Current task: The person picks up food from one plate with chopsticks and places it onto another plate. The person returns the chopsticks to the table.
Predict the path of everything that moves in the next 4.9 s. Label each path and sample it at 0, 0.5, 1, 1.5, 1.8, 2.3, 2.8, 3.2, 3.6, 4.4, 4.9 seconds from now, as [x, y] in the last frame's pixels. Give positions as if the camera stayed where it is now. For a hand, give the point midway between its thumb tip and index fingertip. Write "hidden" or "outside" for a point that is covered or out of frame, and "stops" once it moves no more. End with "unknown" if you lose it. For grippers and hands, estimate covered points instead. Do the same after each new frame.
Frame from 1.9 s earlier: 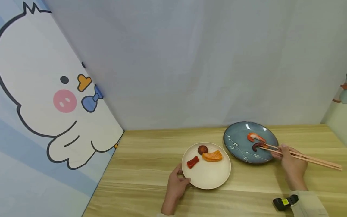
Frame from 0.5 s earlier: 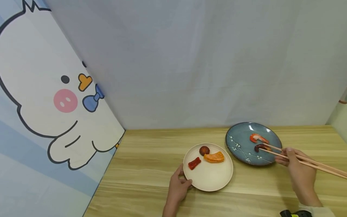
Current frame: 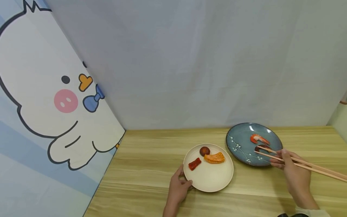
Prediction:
pair of wooden chopsticks: [301, 163] [298, 165] [291, 166] [287, 168] [283, 168] [276, 170] [270, 169] [266, 169] [263, 168] [258, 168] [255, 167]
right hand: [270, 146] [265, 147] [259, 149] [256, 151] [253, 152] [247, 153] [242, 154] [239, 154] [237, 154] [233, 154] [231, 154]

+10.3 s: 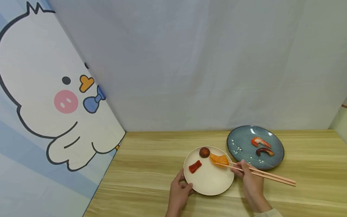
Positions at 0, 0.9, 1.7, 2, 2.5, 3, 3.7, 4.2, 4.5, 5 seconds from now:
pair of wooden chopsticks: [255, 172] [259, 171] [264, 170] [266, 170] [270, 170] [275, 168] [284, 167] [288, 166] [291, 165] [292, 165]
orange salmon slice: [219, 160] [221, 158] [225, 157] [226, 158] [229, 156] [233, 154] [242, 150] [246, 149] [249, 148] [251, 147]
right hand: [233, 157] [235, 155] [241, 154] [242, 154] [245, 153] [250, 151] [259, 149] [263, 148] [265, 147] [267, 147]

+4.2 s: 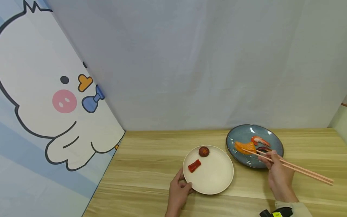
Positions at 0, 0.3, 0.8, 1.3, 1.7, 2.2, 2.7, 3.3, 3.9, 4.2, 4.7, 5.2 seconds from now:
pair of wooden chopsticks: [287, 165] [290, 164] [291, 164] [289, 163] [287, 163] [285, 161] [284, 160] [282, 158] [281, 156] [280, 154] [279, 153] [278, 152]
orange salmon slice: [245, 148] [248, 147] [250, 146] [250, 146] [249, 145] [249, 145] [248, 144] [247, 142] [246, 141] stops
right hand: [262, 147] [264, 146] [266, 146] [264, 145] [262, 145] [260, 144] [259, 143] [258, 142] [257, 140] [256, 139] stops

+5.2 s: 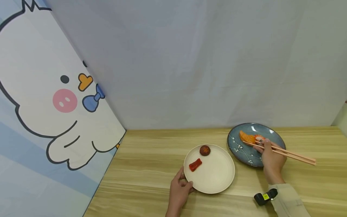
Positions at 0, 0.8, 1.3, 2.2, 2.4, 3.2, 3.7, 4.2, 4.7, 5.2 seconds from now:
pair of wooden chopsticks: [280, 151] [279, 150] [278, 150] [279, 151] [280, 151] [287, 156] [292, 158] [290, 160] [275, 159] [264, 159]
right hand: [256, 136] [257, 136] [256, 136] [256, 136] [257, 136] [261, 139] [264, 140] [259, 141] [246, 143] [236, 145]

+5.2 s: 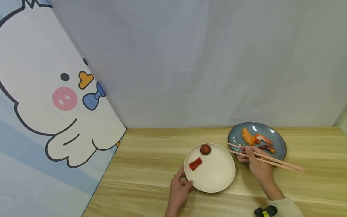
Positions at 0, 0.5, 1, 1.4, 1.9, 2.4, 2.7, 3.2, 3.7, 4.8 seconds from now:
pair of wooden chopsticks: [265, 159] [255, 158] [250, 156] [248, 154] [244, 152] [240, 151] [239, 150] [239, 151] [239, 154] [235, 158]
right hand: [237, 145] [229, 146] [226, 145] [224, 144] [221, 143] [218, 142] [217, 143] [217, 143] [217, 147] [212, 152]

